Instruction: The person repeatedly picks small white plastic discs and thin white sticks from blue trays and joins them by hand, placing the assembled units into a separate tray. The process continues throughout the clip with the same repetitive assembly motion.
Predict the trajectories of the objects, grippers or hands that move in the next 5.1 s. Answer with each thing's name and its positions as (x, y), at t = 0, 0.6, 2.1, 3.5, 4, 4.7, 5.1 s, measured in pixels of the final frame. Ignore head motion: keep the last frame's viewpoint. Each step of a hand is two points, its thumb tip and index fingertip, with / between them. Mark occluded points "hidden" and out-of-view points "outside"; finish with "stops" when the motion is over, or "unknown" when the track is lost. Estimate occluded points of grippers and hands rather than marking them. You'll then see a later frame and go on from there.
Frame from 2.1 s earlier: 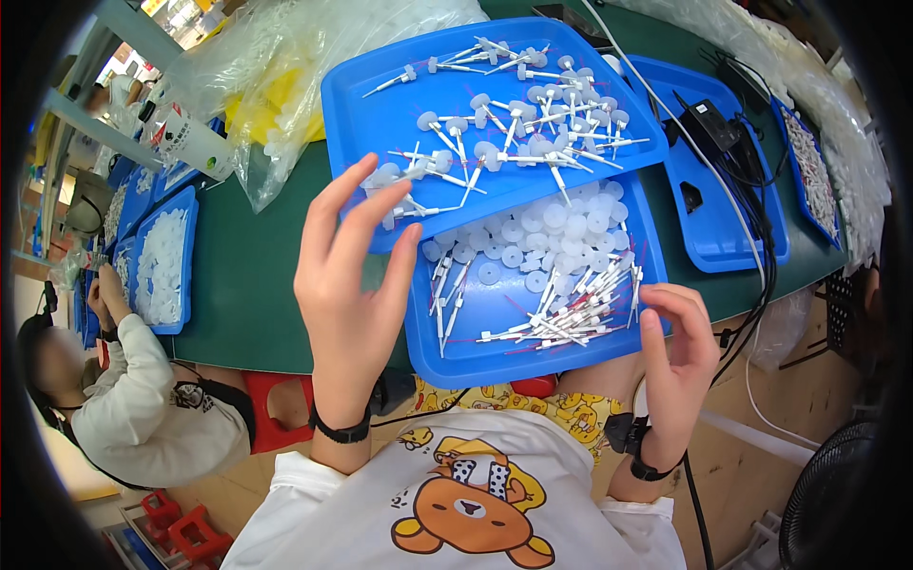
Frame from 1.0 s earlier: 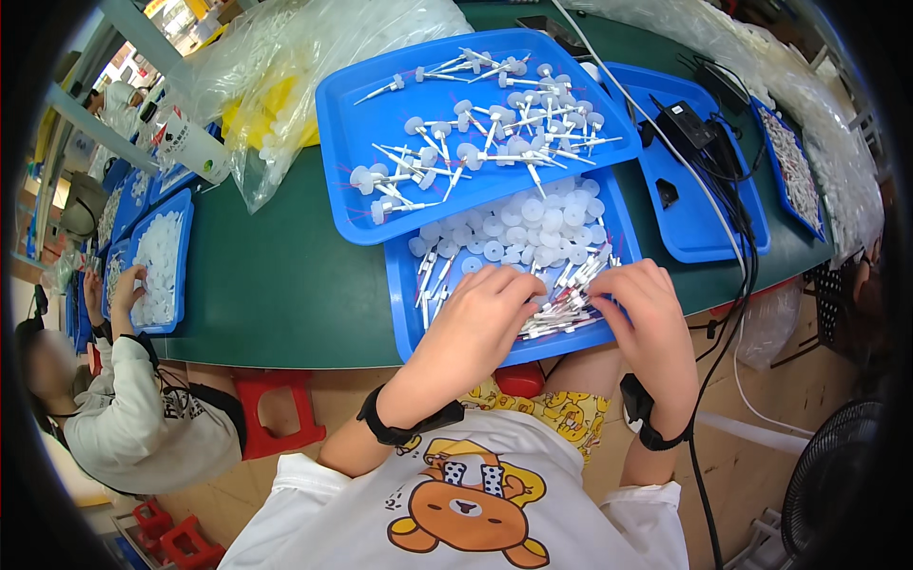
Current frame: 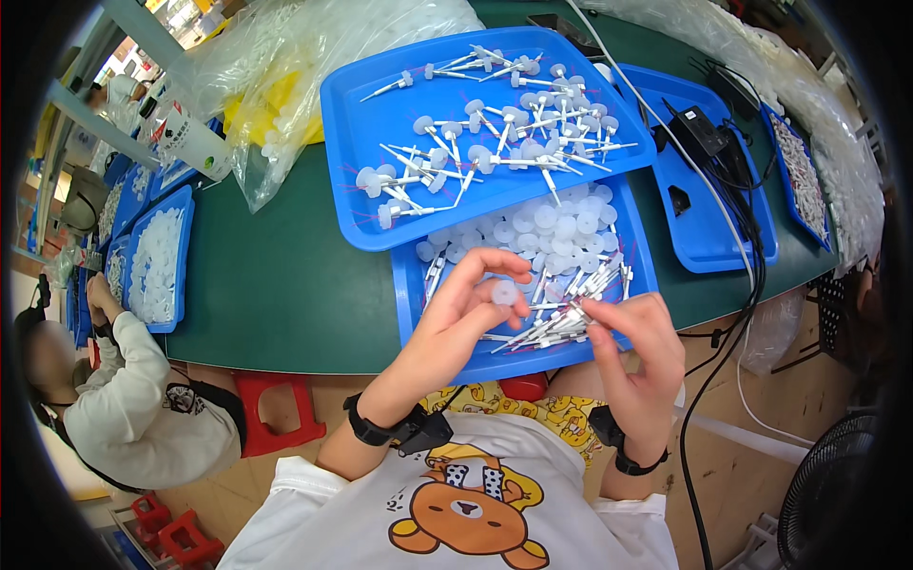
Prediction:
white plastic disc: (504, 294) (488, 310) (493, 320) hidden hidden (504, 310) (534, 309)
thin white stick with red wires: (578, 302) (566, 322) (573, 332) (559, 337) (561, 338) (573, 327) (572, 327)
left hand: (515, 303)/(522, 270) (530, 312)/(527, 309) (544, 338)/(542, 318) (545, 344)/(543, 328) (543, 347)/(545, 330) (535, 342)/(551, 280) (526, 327)/(547, 271)
right hand: (587, 329)/(587, 303) (579, 338)/(573, 316) (582, 343)/(593, 327) (566, 344)/(577, 335) (562, 348)/(573, 331) (576, 340)/(583, 321) (579, 340)/(582, 322)

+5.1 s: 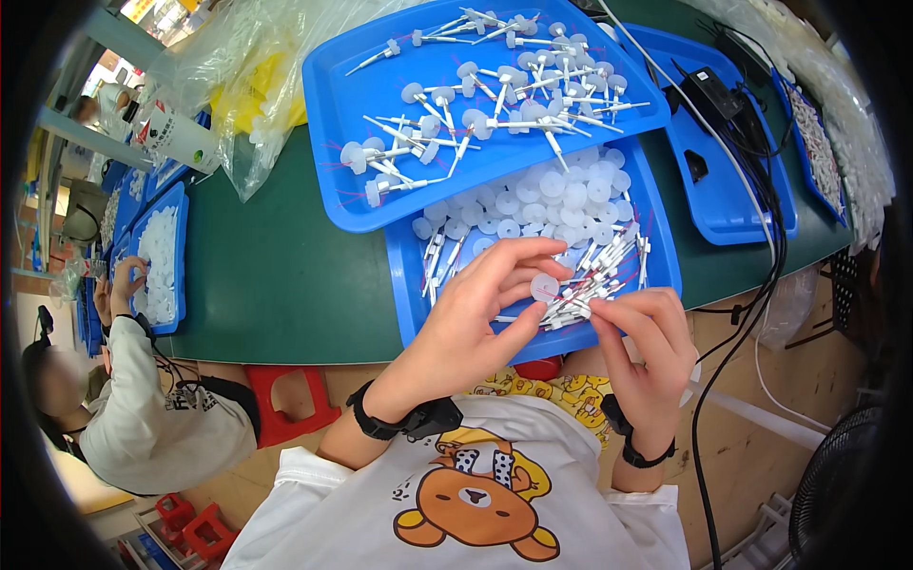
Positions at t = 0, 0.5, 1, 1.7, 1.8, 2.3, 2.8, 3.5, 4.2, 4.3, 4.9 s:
white plastic disc: (544, 288) (548, 287) (549, 291) (561, 314) (562, 318) (562, 323) (568, 330) (571, 345) (575, 354) (565, 346) hidden
thin white stick with red wires: (586, 306) (601, 302) (594, 319) (621, 321) (623, 322) (623, 331) (615, 339) (588, 349) (586, 357) (580, 347) hidden
left hand: (536, 308)/(556, 245) (543, 311)/(554, 261) (543, 305)/(557, 272) (553, 330)/(570, 297) (553, 332)/(570, 298) (538, 329)/(561, 300) (553, 354)/(569, 308) (555, 361)/(570, 331) (555, 369)/(576, 335) (544, 359)/(560, 322) (455, 281)/(465, 252)
right hand: (594, 320)/(597, 302) (608, 314)/(613, 296) (601, 337)/(605, 318) (619, 329)/(632, 312) (620, 329)/(634, 311) (618, 349)/(629, 335) (611, 366)/(617, 342) (586, 358)/(598, 335) (583, 362)/(584, 349) (588, 353)/(592, 333) (598, 312)/(600, 295)

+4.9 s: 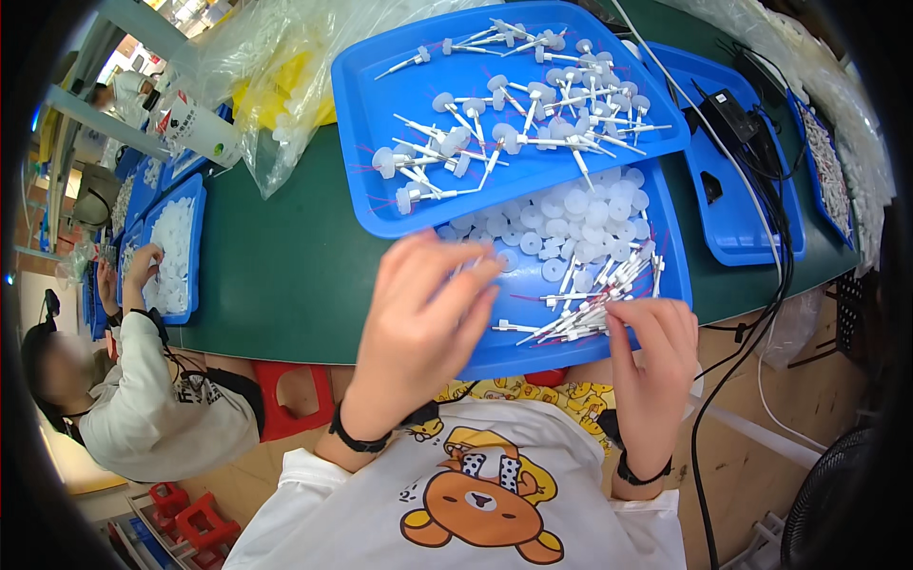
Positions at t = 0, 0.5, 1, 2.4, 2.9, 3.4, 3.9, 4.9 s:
white plastic disc: (508, 259) (510, 270) (512, 280) (517, 302) (521, 305) (526, 310) (530, 314) (543, 343)
thin white stick with red wires: (569, 296) (556, 299) (592, 305) (558, 317) (552, 321) (539, 331) (539, 331) (558, 344)
left hand: (478, 289)/(491, 262) (498, 285)/(508, 251) (506, 299)/(509, 261) (507, 325)/(514, 280) (508, 314)/(517, 279) (514, 332)/(522, 283) (517, 336)/(526, 288) (528, 363)/(536, 337)
right hand: (613, 325)/(616, 310) (574, 301)/(575, 291) (601, 320)/(594, 294) (591, 352)/(562, 308) (585, 358)/(553, 314) (596, 355)/(550, 311) (591, 358)/(551, 314) (562, 364)/(558, 354)

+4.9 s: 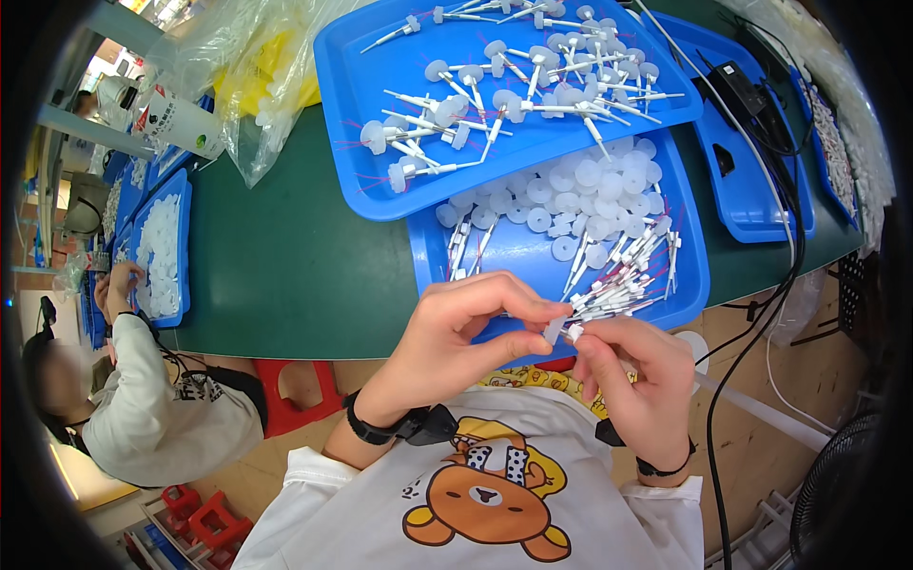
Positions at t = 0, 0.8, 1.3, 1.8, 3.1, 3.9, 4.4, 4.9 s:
white plastic disc: (555, 329) (379, 198) (420, 124) stops
thin white stick with red wires: (575, 332) (399, 175) hidden hidden hidden hidden hidden hidden
white plastic disc: hidden hidden hidden hidden (498, 304) (519, 320) (539, 345) (551, 359)
thin white stick with red wires: hidden (525, 312) (512, 310) (533, 288) (556, 319) (544, 327) (562, 345) (564, 363)
left hand: (540, 351)/(549, 323) (408, 232)/(365, 186) (475, 294)/(487, 280) (481, 236)/(469, 224) (483, 316)/(495, 275) (516, 345)/(521, 295) (534, 367)/(542, 328) (543, 378)/(545, 346)
right hand: (577, 351)/(572, 340) (598, 325)/(605, 306) (535, 328)/(533, 316) (544, 301)/(548, 290) (569, 329)/(551, 302) (568, 363)/(557, 324) (556, 355)/(577, 338) (563, 358)/(554, 360)

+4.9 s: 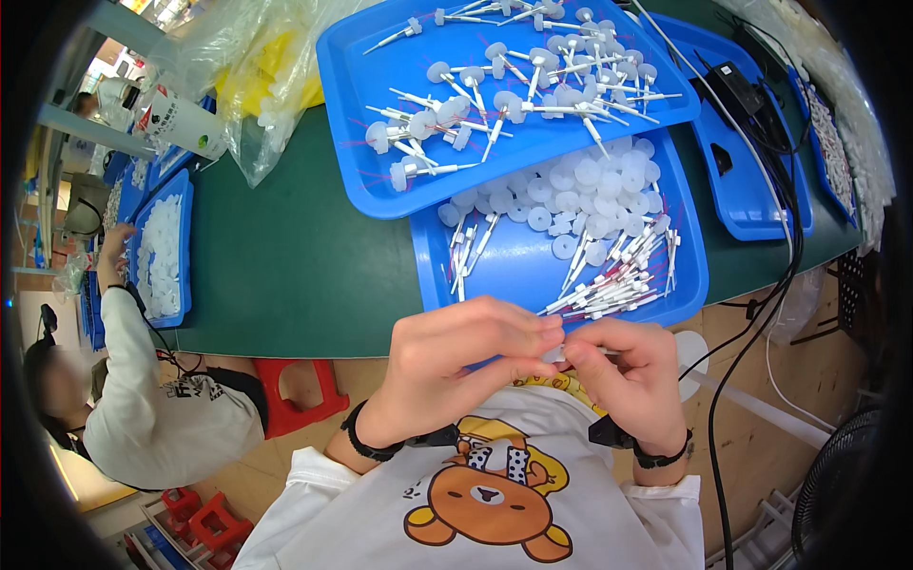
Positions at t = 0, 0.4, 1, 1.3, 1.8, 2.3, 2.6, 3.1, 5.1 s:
white plastic disc: (553, 353) (555, 353) (367, 154) (367, 154) (367, 154) (367, 154) (367, 154) (367, 154) hidden
thin white stick with red wires: (566, 356) (568, 359) (375, 113) (375, 113) (375, 113) (375, 113) (375, 113) (375, 113) hidden
thin white stick with red wires: hidden hidden hidden hidden hidden (602, 253) (607, 262) (667, 231) (545, 99)
left hand: (546, 373)/(547, 341) (547, 378)/(540, 342) (452, 250)/(468, 202) (554, 294)/(579, 252) (551, 269)/(568, 205) (509, 245)/(526, 217) (504, 246)/(522, 218) (522, 248)/(527, 207) (450, 110)/(446, 97)
right hand: (565, 353)/(555, 355) (562, 355)/(554, 352) (611, 279)/(619, 258) (596, 258)/(606, 229) (612, 240)/(622, 202) (604, 274)/(604, 241) (618, 275)/(613, 259) (674, 248)/(679, 215) (572, 128)/(556, 94)

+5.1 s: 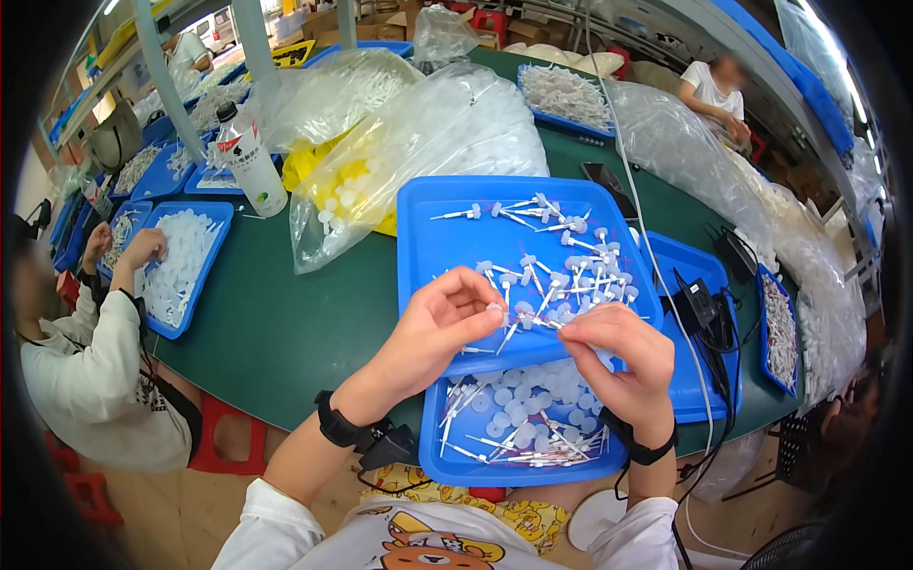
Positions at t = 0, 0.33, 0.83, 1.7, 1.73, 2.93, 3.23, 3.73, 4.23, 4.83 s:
blue tray of assembled units: (525, 268) (525, 268) (525, 268) (525, 268) (525, 268) (525, 268) (525, 268) (518, 261) (361, 301) (288, 378)
white plastic disc: (494, 309) (496, 309) (502, 322) (508, 321) (509, 324) (518, 317) hidden hidden hidden hidden
thin white stick with red wires: (555, 326) (552, 339) (557, 336) (554, 341) (556, 338) (536, 308) hidden hidden hidden hidden
left hand: (493, 313)/(492, 298) (493, 312)/(484, 315) (489, 318)/(488, 324) (500, 323)/(505, 303) (503, 328)/(507, 306) (513, 339)/(508, 310) (415, 292)/(395, 246) (417, 286)/(402, 277) (210, 408)/(212, 389) (257, 475)/(258, 462)
right hand: (563, 346)/(563, 329) (559, 356)/(559, 341) (562, 354)/(565, 338) (561, 360)/(556, 350) (561, 360)/(556, 348) (593, 333)/(592, 305) (654, 413)/(655, 396) (629, 500)/(628, 486) (603, 507)/(600, 498) (553, 505)/(551, 498)

